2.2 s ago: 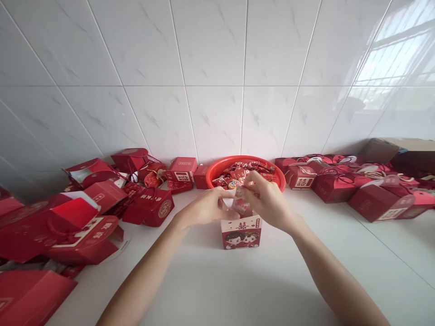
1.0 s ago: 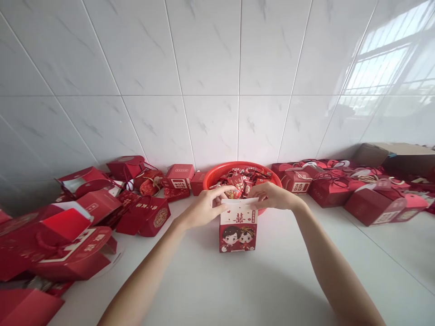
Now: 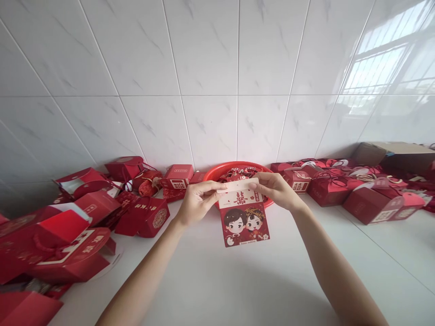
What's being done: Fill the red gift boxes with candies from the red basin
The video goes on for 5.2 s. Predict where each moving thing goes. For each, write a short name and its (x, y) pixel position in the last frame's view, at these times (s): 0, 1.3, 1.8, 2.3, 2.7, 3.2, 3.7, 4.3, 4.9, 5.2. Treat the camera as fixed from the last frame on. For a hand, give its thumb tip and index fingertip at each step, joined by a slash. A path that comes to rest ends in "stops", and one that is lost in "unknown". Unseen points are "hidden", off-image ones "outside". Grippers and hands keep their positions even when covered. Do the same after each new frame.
gift box with cartoon couple: (243, 215) hidden (392, 223) stops
red gift box with cord handles and round gold emblem: (143, 216) (143, 216) (143, 216) (173, 235) (198, 251) (228, 249) (230, 250) (229, 253) (233, 255) (235, 255)
left hand: (225, 193)/(228, 189) (231, 198)/(236, 200) (229, 196)/(232, 197) unknown

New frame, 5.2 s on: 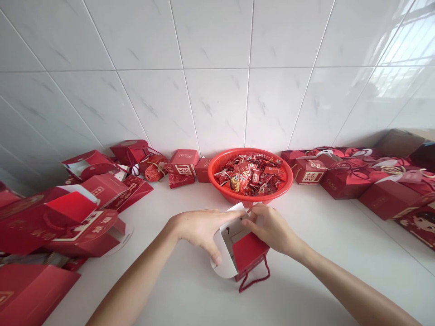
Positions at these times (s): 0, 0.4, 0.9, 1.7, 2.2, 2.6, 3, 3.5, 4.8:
red gift box with cord handles and round gold emblem: (241, 246) (244, 248) (242, 238) (243, 231) stops
handful of red candy packets: hidden hidden hidden (253, 173) (265, 156) (258, 157) (271, 157) (273, 158) (277, 158)
left hand: (222, 267)/(247, 211) (222, 272)/(249, 215) (208, 246)/(236, 212) (239, 170)/(242, 164) (244, 155)/(240, 155) (245, 151)/(242, 151) (251, 157)/(252, 158) (250, 159)/(248, 158) (254, 180)/(250, 177)
right hand: (245, 220)/(253, 228) (258, 253)/(245, 218) (265, 266)/(249, 205) (249, 181)/(249, 168) (259, 156)/(260, 162) (255, 157)/(253, 160) (264, 154)/(263, 158) (267, 155)/(267, 158) (271, 153)/(274, 158)

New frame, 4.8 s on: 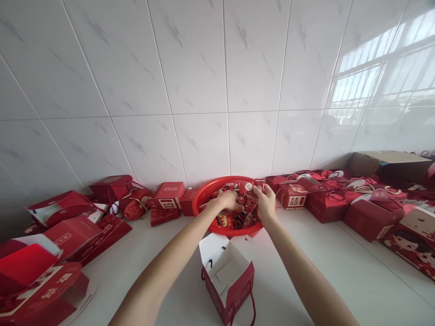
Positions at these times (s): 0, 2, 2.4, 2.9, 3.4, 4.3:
red gift box with cord handles and round gold emblem: (228, 279) (232, 289) (231, 291) (235, 293) stops
handful of red candy packets: (258, 188) (231, 274) (231, 289) (231, 289) hidden hidden
left hand: (241, 211)/(237, 207) (209, 290)/(218, 256) (215, 291)/(213, 264) (231, 300)/(226, 291) (229, 285)/(226, 282) (229, 285)/(232, 269)
right hand: (252, 184)/(256, 188) (234, 266)/(234, 261) (242, 272)/(235, 249) (236, 274)/(248, 257) (244, 260)/(242, 248) (256, 273)/(259, 272)

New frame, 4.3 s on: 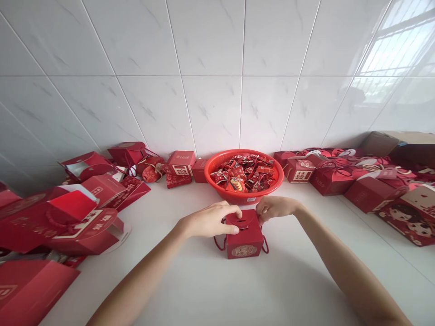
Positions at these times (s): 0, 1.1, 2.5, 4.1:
red gift box with cord handles and round gold emblem: (243, 235) (252, 231) hidden (350, 192)
left hand: (238, 231)/(240, 221) (247, 227)/(261, 186) (242, 201)/(242, 202) (162, 164)/(161, 156)
right hand: (260, 226)/(262, 225) (246, 208)/(253, 216) unknown

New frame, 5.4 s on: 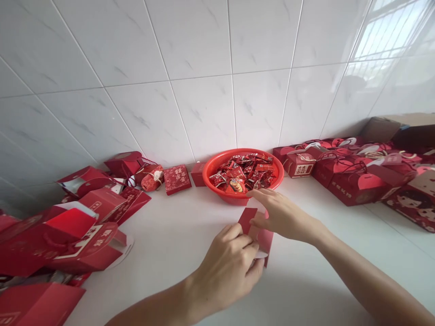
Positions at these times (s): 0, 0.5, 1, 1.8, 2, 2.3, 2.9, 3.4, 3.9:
handful of red and white candy packets: hidden hidden hidden hidden (236, 169) (240, 170) (255, 157) (260, 153) (262, 155)
left hand: (260, 255)/(262, 260) (249, 247)/(245, 227) (253, 252)/(243, 234) (239, 182)/(232, 166) (240, 180)/(234, 164) (240, 179)/(239, 164) (225, 161)/(231, 158) (233, 171)/(239, 170) (243, 177)/(247, 169)
right hand: (255, 217)/(247, 204) (276, 238)/(254, 204) (276, 238)/(259, 204) (251, 165)/(250, 166) (250, 166)/(248, 165) (245, 171)/(244, 168) (255, 153)/(261, 157) (265, 146)/(267, 153) (263, 146)/(262, 155)

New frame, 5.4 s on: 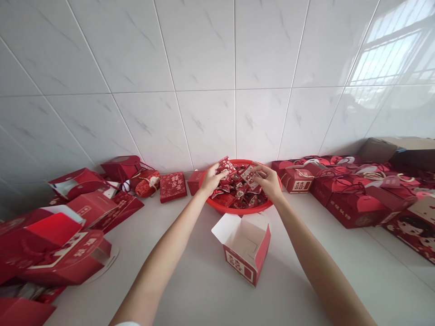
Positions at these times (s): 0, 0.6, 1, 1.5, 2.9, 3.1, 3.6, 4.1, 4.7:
handful of red and white candy packets: (251, 177) (249, 179) (251, 176) (261, 170) (266, 173) (266, 172) (265, 173) stops
left hand: (231, 170)/(229, 165) (241, 178)/(238, 174) (240, 178)/(237, 175) (237, 172)/(235, 172) (242, 191)/(244, 187) (247, 188)/(244, 184) (244, 188)/(245, 187) unknown
right hand: (253, 178)/(251, 173) (248, 177)/(250, 173) (247, 176)/(247, 170) (259, 170)/(261, 168) stops

